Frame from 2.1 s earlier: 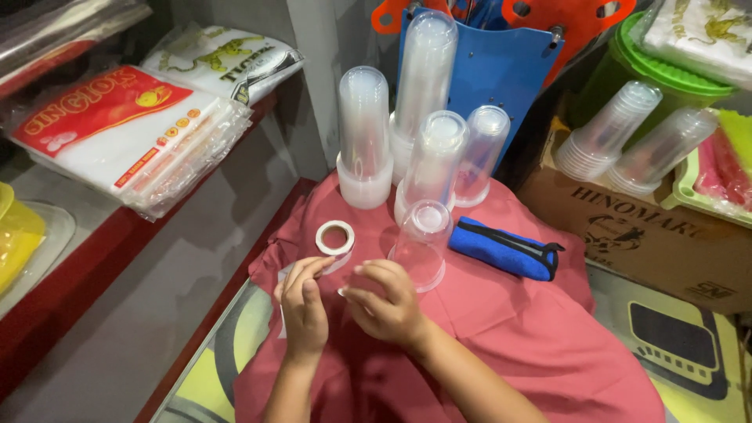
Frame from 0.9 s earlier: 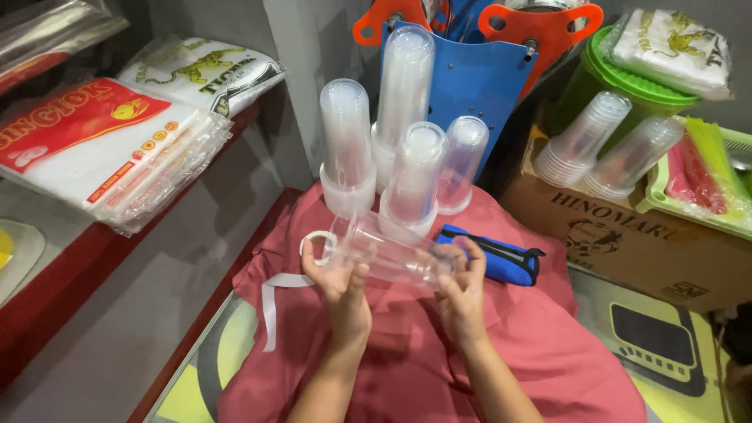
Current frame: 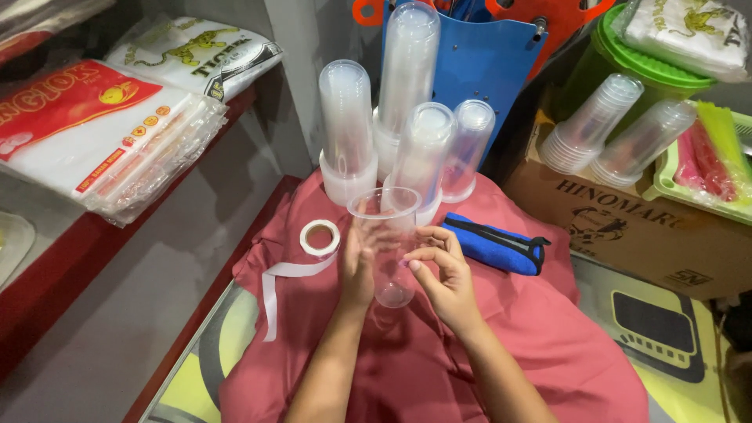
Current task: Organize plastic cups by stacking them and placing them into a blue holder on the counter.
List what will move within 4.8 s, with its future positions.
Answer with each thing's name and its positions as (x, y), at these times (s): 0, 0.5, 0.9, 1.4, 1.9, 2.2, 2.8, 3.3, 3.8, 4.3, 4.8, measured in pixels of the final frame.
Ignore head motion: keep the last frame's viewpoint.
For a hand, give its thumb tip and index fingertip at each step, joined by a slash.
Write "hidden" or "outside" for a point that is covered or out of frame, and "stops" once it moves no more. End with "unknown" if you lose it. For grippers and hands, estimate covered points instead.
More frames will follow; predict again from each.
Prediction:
clear plastic cup: (388, 241) (388, 241) (389, 242) (388, 242) (390, 245) (389, 245) (397, 250) (382, 245) (378, 241) (592, 129) (533, 78)
small round pink sticker: (403, 263) (401, 264) (402, 263) (399, 261) (400, 260) (398, 262) (394, 263) (391, 263) (374, 256) (559, 153) hidden
left hand: (366, 250)/(361, 204) (391, 259)/(360, 204) (395, 260)/(360, 203) (398, 260)/(368, 204) (399, 258)/(371, 205) (387, 271)/(367, 205) (400, 262)/(375, 205) (375, 261)/(355, 205) (349, 262)/(347, 210) (443, 274)/(433, 247) (442, 272)/(434, 250)
right hand: (411, 262)/(406, 257) (408, 264)/(404, 261) (407, 264)/(403, 259) (407, 265)/(402, 257) (408, 264)/(408, 256) (401, 261)/(447, 234) (404, 261)/(424, 219) (382, 297)/(411, 220) (404, 288)/(435, 239) (627, 180)/(717, 138) (535, 70)/(565, 15)

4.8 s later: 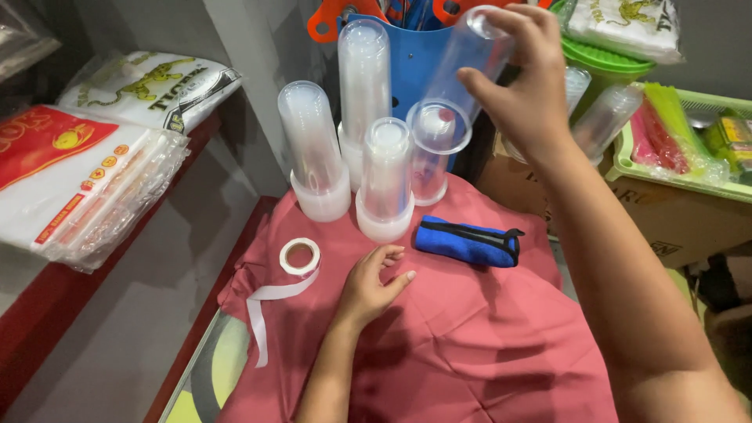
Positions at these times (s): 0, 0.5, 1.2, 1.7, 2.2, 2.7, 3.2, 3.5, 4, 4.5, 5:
clear plastic cup: (464, 80) (433, 125) (431, 146) (431, 149) (401, 142) stops
left hand: (412, 274)/(402, 253) (412, 275)/(403, 252) (414, 279)/(405, 251) (414, 279)/(404, 253) (410, 276)/(401, 253) (337, 255)/(337, 252) (339, 253)/(315, 234) (384, 232)/(341, 186) (393, 231)/(341, 187) (400, 232)/(350, 190) (400, 232)/(355, 193)
right hand: (465, 72)/(483, 18) (431, 121)/(436, 76) (427, 147)/(433, 106) (424, 149)/(432, 109) (434, 145)/(467, 98) (361, 266)/(352, 252) (356, 270)/(354, 265) (367, 266)/(369, 267) (380, 198)/(420, 156) (360, 168)/(359, 116) (371, 168)/(363, 119)

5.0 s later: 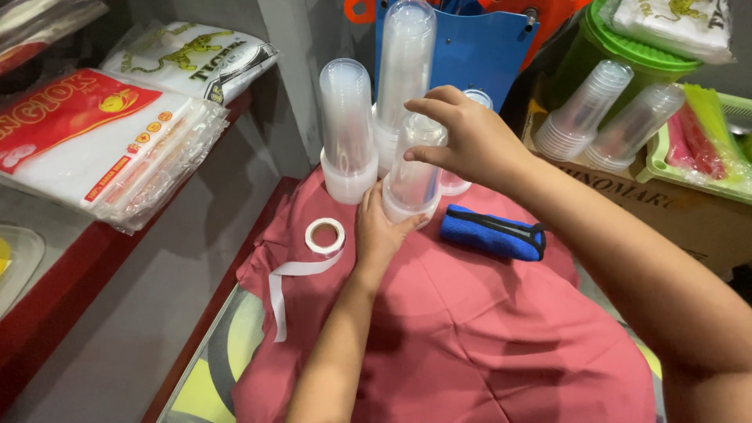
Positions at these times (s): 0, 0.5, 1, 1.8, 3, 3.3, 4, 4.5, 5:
clear plastic cup: (417, 165) (416, 160) (419, 165) (419, 171) (472, 148) (489, 141) (415, 226) (375, 222) (365, 223)
folded blue cloth with black trim: (492, 233) (492, 233) (492, 233) (492, 233) (492, 233) (492, 233) (492, 233) (492, 238) (449, 225)
left hand: (430, 222)/(387, 181) (426, 215)/(381, 171) (426, 219)/(387, 179) (433, 229)/(395, 176) (431, 217)/(381, 186) (421, 215)/(391, 208) (404, 270)/(391, 221) (395, 255)/(375, 214) (381, 253)/(356, 196)

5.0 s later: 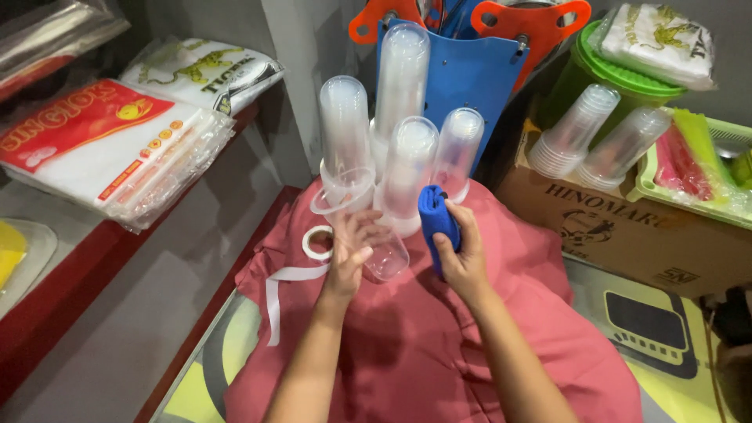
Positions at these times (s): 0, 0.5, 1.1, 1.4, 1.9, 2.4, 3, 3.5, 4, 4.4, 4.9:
clear plastic cup: (362, 226) (373, 241) (370, 232) (373, 235) (378, 234) (382, 242) (373, 237) (383, 246) (386, 245) stops
folded blue cloth with black trim: (438, 226) (410, 233) (406, 229) (408, 232) (417, 230) (422, 235) (413, 239) (423, 239) (427, 241) stops
left hand: (374, 251)/(353, 198) (363, 255)/(354, 208) (342, 233)/(347, 203) (346, 253)/(357, 202) (370, 255)/(356, 205) (366, 270)/(376, 215) (356, 256)/(363, 218) (370, 267)/(361, 218) (379, 278)/(375, 219) (382, 266)/(363, 212) (389, 282)/(379, 221)
right hand: (437, 235)/(447, 203) (414, 248)/(429, 209) (405, 258)/(415, 217) (411, 261)/(419, 223) (415, 251)/(432, 209) (419, 257)/(433, 219) (419, 265)/(425, 225) (427, 263)/(434, 221) (429, 268)/(438, 227) stops

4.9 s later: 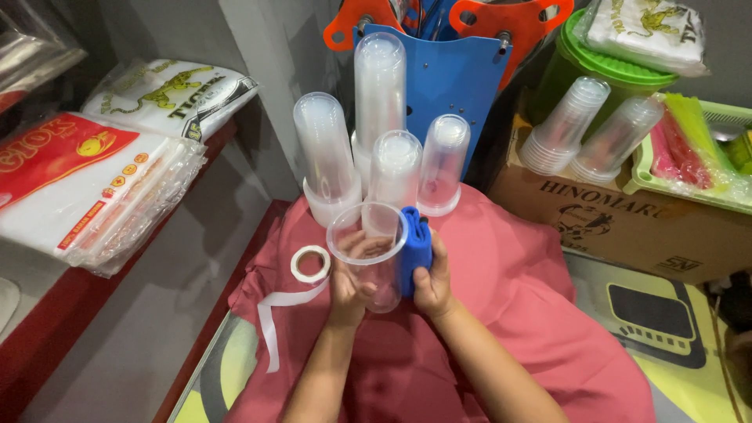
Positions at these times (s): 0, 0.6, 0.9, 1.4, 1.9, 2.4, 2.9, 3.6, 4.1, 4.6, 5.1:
left hand: (374, 294)/(361, 229) (356, 278)/(346, 227) (341, 262)/(354, 224) (392, 313)/(376, 235) (345, 263)/(359, 228) (358, 294)/(376, 237) (342, 256)/(353, 230) (367, 296)/(364, 232) (331, 295)/(364, 230) (350, 272)/(358, 226) (316, 277)/(357, 229)
right hand: (418, 271)/(427, 227) (416, 268)/(422, 221) (411, 278)/(426, 233) (419, 256)/(418, 211) (410, 272)/(429, 226) (416, 265)/(426, 218) (403, 279)/(424, 236) (420, 266)/(421, 216) (410, 289)/(423, 242) (416, 263)/(426, 220) (408, 285)/(419, 242)

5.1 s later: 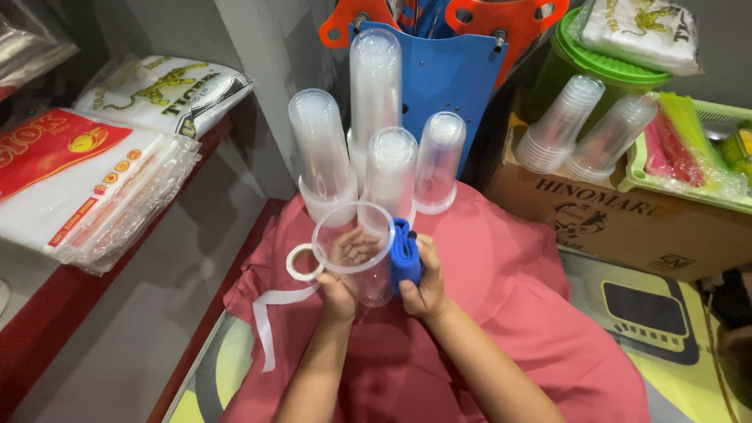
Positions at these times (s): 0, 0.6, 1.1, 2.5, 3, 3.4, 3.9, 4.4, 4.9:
clear plastic cup: (361, 251) (372, 257) (361, 247) (377, 255) (376, 250) (368, 244) (368, 248) (369, 247) (371, 253)
folded blue cloth with black trim: (404, 255) (407, 250) (408, 254) (419, 245) (416, 244) stops
left hand: (313, 276)/(354, 227) (345, 289)/(352, 231) (311, 274)/(345, 227) (377, 308)/(368, 230) (376, 281)/(347, 222) (352, 262)/(341, 224) (363, 278)/(355, 227) (344, 260)/(347, 224) (349, 279)/(357, 220)
right hand: (405, 283)/(416, 240) (418, 269)/(417, 218) (412, 281)/(420, 235) (426, 264)/(429, 221) (424, 259)/(426, 217) (414, 271)/(427, 230) (415, 266)/(426, 226) (416, 263)/(427, 222) (418, 261)/(428, 220)

